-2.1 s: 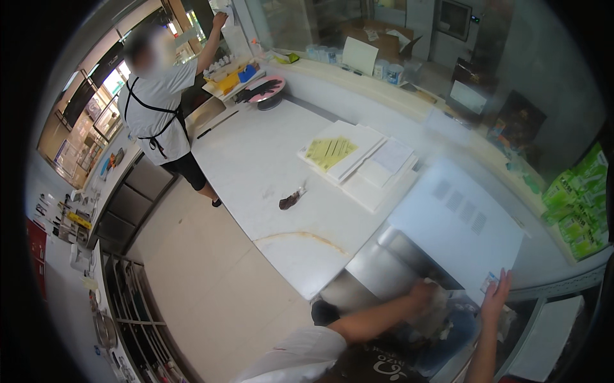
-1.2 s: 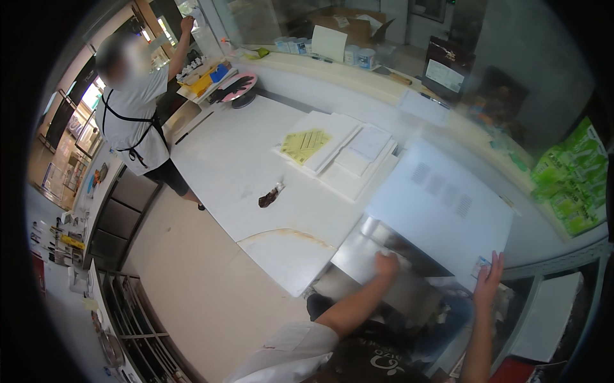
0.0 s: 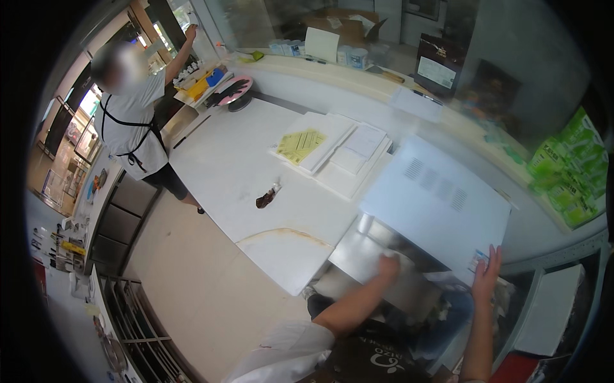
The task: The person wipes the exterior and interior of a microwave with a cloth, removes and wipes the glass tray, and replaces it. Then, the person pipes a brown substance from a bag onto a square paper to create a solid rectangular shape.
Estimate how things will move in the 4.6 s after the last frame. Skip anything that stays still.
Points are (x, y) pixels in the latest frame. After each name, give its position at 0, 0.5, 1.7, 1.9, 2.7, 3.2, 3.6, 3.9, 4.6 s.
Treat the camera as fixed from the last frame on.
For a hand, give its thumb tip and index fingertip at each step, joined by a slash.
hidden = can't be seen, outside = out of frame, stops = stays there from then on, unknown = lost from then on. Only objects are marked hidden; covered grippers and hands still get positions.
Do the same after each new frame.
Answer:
white cleaning cloth: (400, 262) (402, 252) (432, 273) (435, 273) (439, 281) (381, 294) (467, 261) (450, 285) (445, 324)
left hand: (396, 253)/(385, 254) (394, 237)/(392, 231) (436, 275)/(430, 271) (436, 258)/(430, 253) (440, 282)/(437, 272) (374, 281)/(375, 272) (398, 253)/(405, 221) (402, 253)/(407, 220) (397, 254)/(408, 221)
right hand: (483, 262)/(492, 247) (483, 262)/(492, 248) (482, 264)/(493, 250) (480, 260)/(490, 246) (479, 261)/(490, 247) (382, 316)/(398, 285) (462, 267)/(470, 256) (447, 293)/(456, 286) (445, 326)/(451, 317)

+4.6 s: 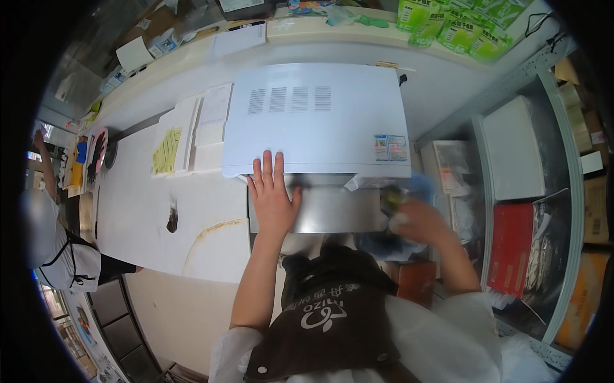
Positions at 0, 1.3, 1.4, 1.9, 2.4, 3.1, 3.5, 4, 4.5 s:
white cleaning cloth: (396, 223) (239, 235) (224, 227) (234, 144) (211, 181) (231, 200) (281, 193) (308, 221) (387, 220)
left hand: (294, 190)/(278, 155) (241, 233)/(256, 220) (232, 224)/(241, 209) (256, 153)/(260, 142) (232, 190)/(227, 177) (255, 215)/(245, 200) (301, 201)/(294, 187) (315, 232)/(313, 219) (388, 227)/(393, 215)
right hand: (397, 226)/(399, 213) (290, 223)/(274, 197) (317, 166)/(313, 140) (326, 157)/(325, 132) (327, 159)/(323, 134) (317, 158)/(312, 134) (310, 162)/(305, 138) (300, 165)/(297, 140) (339, 250)/(330, 240)

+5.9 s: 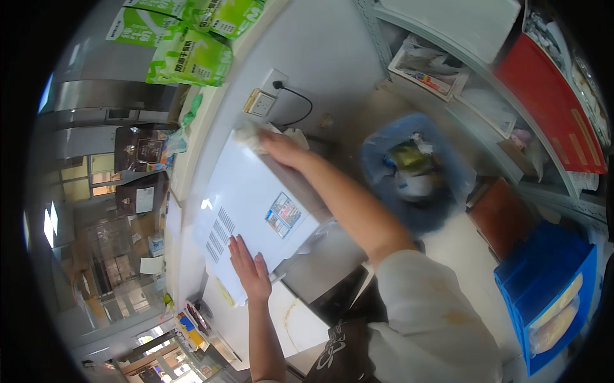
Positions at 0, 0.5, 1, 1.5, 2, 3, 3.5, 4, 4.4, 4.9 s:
white cleaning cloth: (249, 137) (407, 220) (301, 283) (306, 289) hidden hidden hidden hidden hidden hidden
piping bag of brown paste: (268, 333) (268, 333) (268, 333) (268, 333) (314, 375) outside outside hidden hidden hidden
left hand: (259, 256)/(239, 239) (267, 260)/(246, 247) (349, 337)/(340, 332) (386, 353)/(393, 347) (377, 366)/(381, 363) outside outside outside outside outside
right hand: (257, 139)/(258, 134) (405, 207)/(405, 207) (325, 275)/(317, 268) (330, 327)/(322, 325) (277, 313)/(275, 311) outside outside outside outside outside

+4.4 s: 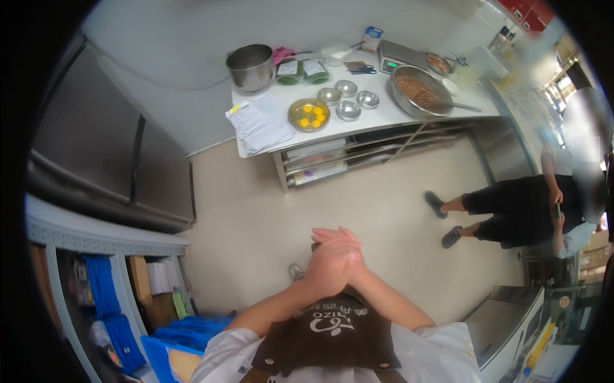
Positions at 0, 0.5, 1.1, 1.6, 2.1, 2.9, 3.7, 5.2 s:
piping bag of brown paste: hidden hidden (400, 244) (303, 280) (283, 280) (289, 282) (290, 281) (309, 191)
square off-white paper: hidden hidden hidden hidden (288, 164) (288, 164) (300, 175) (291, 212)
left hand: (353, 254)/(355, 256) (362, 226)/(360, 238) (319, 220)/(317, 221) (288, 192)/(286, 186) (297, 186)/(298, 176) (289, 176)/(287, 167) (298, 182)/(298, 165) (290, 206)/(289, 208)
right hand: (322, 256)/(317, 247) (325, 217)/(319, 223) (383, 236)/(378, 245) (313, 274)/(312, 274) (298, 276)/(297, 279) (305, 277)/(306, 277) (306, 278)/(307, 277) (304, 195)/(299, 202)

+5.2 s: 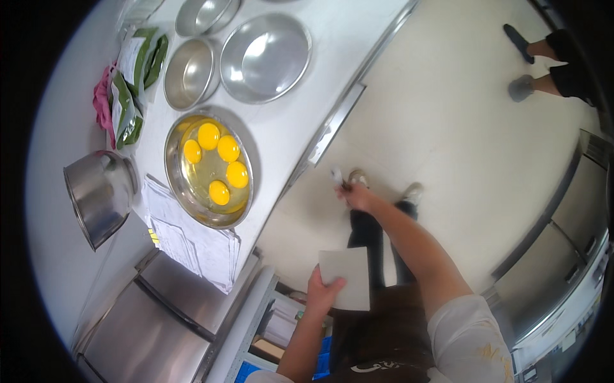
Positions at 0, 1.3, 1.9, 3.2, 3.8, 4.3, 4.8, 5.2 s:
piping bag of brown paste: (342, 183) (494, 372) (490, 371) outside (543, 349) (550, 341) (551, 337) (553, 336)
square off-white paper: (345, 279) (499, 311) (500, 324) (528, 298) stops
left hand: (338, 271)/(337, 265) (515, 350)/(518, 331) (521, 349)/(517, 346) (563, 297)/(567, 294) (568, 299)/(571, 297) (573, 295)/(576, 293) (575, 293)/(578, 290) unknown
right hand: (338, 184)/(339, 193) (500, 370)/(495, 370) (499, 367)/(499, 362) unknown

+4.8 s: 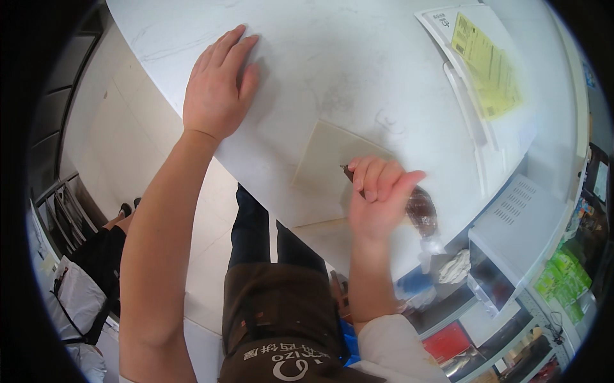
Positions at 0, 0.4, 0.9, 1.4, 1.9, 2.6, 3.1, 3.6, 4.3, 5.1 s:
piping bag of brown paste: (419, 208) (416, 207) (419, 208) (421, 211) (415, 215) (427, 226) (422, 192) (426, 203) (438, 218) (436, 214)
right hand: (429, 174)/(385, 196) (424, 172)/(379, 194) (428, 170)/(384, 192) (430, 170)/(385, 194) (416, 175)/(373, 200) (433, 192)/(392, 214) (425, 150)/(383, 180) (433, 161)/(386, 187) (443, 179)/(402, 203) (437, 170)/(398, 198)

